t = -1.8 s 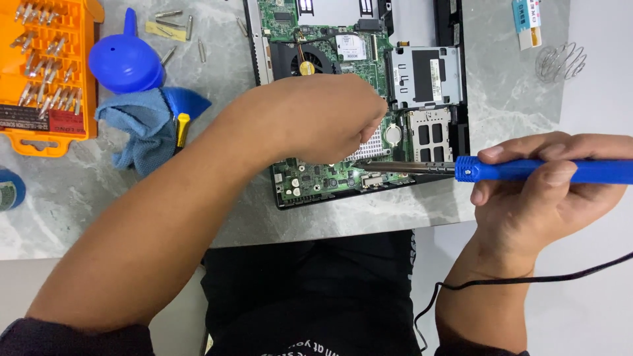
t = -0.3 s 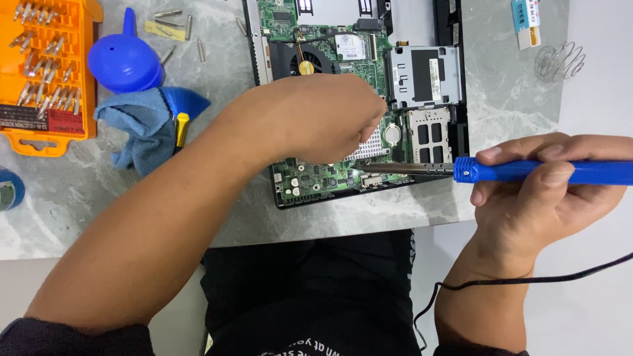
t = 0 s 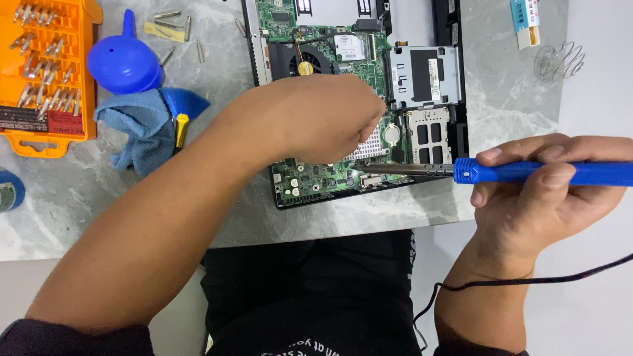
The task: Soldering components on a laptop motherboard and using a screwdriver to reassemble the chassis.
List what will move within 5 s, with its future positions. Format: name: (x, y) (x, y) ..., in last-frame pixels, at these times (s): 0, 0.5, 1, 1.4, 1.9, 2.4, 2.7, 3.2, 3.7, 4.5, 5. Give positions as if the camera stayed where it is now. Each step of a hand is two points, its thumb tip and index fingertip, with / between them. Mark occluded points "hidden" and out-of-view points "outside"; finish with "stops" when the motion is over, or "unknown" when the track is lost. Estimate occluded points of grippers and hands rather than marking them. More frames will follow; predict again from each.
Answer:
blue soldering iron: (494, 172) (538, 207) (558, 182) (504, 137) (503, 106) (522, 51) (522, 51) (504, 223) (501, 223) (491, 223) (489, 222)
open laptop chassis with motherboard: (360, 79) (360, 79) (360, 79) (360, 74) (352, 79) (332, 71) (333, 73) (327, 63) stops
left hand: (341, 129)/(344, 145) (338, 120)/(351, 141) (355, 61)/(356, 72) outside (256, 33)/(257, 19) (241, 62)/(242, 61) (235, 55)/(237, 63) (393, 128)/(393, 132) (373, 132)/(380, 128) (371, 133)/(372, 132) (371, 133)/(373, 129)
right hand: (561, 159)/(555, 154) outside/(602, 222) (591, 230)/(591, 212) (523, 181)/(532, 160) (529, 143)/(531, 128) (556, 84)/(545, 72) (566, 82)/(553, 71) (571, 261)/(539, 233) (577, 266)/(554, 238) (560, 265)/(545, 245) (557, 261)/(543, 241)

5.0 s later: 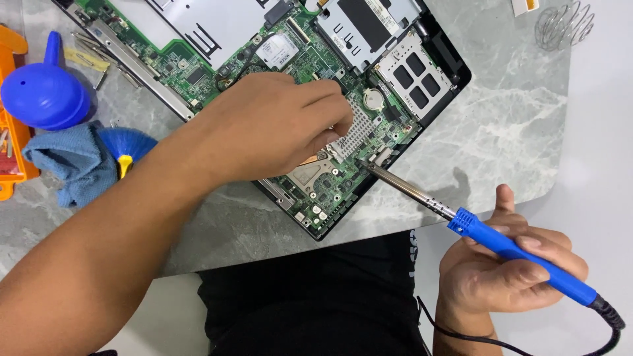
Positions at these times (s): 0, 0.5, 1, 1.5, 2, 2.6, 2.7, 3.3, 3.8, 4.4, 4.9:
blue soldering iron: (469, 224) (467, 227) (468, 225) (468, 225) (468, 226) (477, 229) (474, 228) (469, 224) (480, 234) (473, 226) (480, 226)
left hand: (334, 133)/(337, 128) (334, 134)/(338, 130) (333, 134)/(339, 131) (332, 135)/(336, 133) (332, 134)/(337, 132) (332, 134)/(338, 131) (333, 134)/(337, 131) (332, 135)/(337, 132) (337, 143)/(349, 135) (340, 141)/(346, 142) (341, 132)/(353, 140)
right hand: (541, 271)/(531, 244) (540, 274)/(533, 250) (542, 272)/(531, 249) (542, 272)/(534, 248) (542, 270)/(533, 249) (560, 276)/(544, 251) (555, 272)/(542, 249) (545, 268)/(537, 247) (565, 285)/(548, 261) (557, 271)/(540, 253) (567, 270)/(548, 251)

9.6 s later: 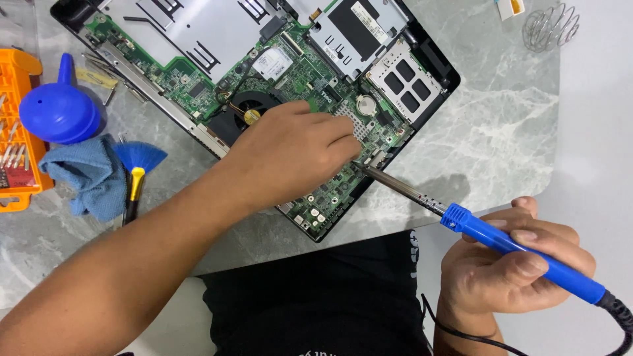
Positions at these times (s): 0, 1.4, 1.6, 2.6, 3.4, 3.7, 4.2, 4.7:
left hand: (328, 146)/(339, 153) (329, 145)/(345, 152) (329, 144)/(342, 153) (337, 141)/(366, 142) (335, 144)/(360, 148) (331, 145)/(359, 151) (338, 150)/(366, 146) (340, 150)/(369, 144)

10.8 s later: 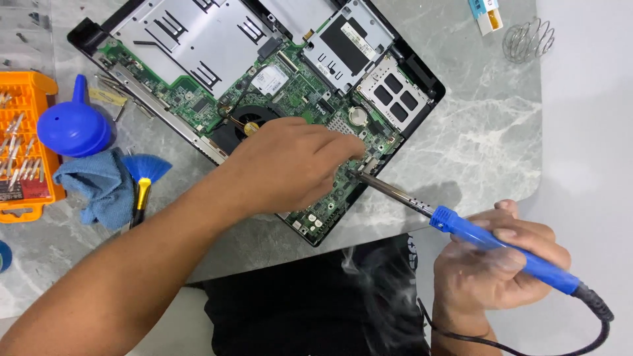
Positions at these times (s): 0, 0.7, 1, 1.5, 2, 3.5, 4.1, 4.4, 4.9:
blue soldering iron: (449, 222) (499, 234) (538, 228) (567, 203) (567, 181) (543, 174) (543, 187) (540, 191) (532, 181)
left hand: (333, 166)/(359, 152) (324, 136)/(341, 125) (312, 125)/(317, 106) (258, 121)/(249, 93) (250, 229)/(229, 216) (276, 219)/(260, 198) (290, 224)/(268, 198) (290, 221)/(267, 200) (306, 235)/(282, 209)
right hand: (516, 256)/(510, 239) (566, 305)/(560, 268) (550, 296)/(573, 278) (550, 244)/(570, 251) (545, 218)/(562, 217) (511, 216)/(508, 210) (515, 225)/(519, 210) (518, 228)/(532, 208) (511, 220)/(533, 200)

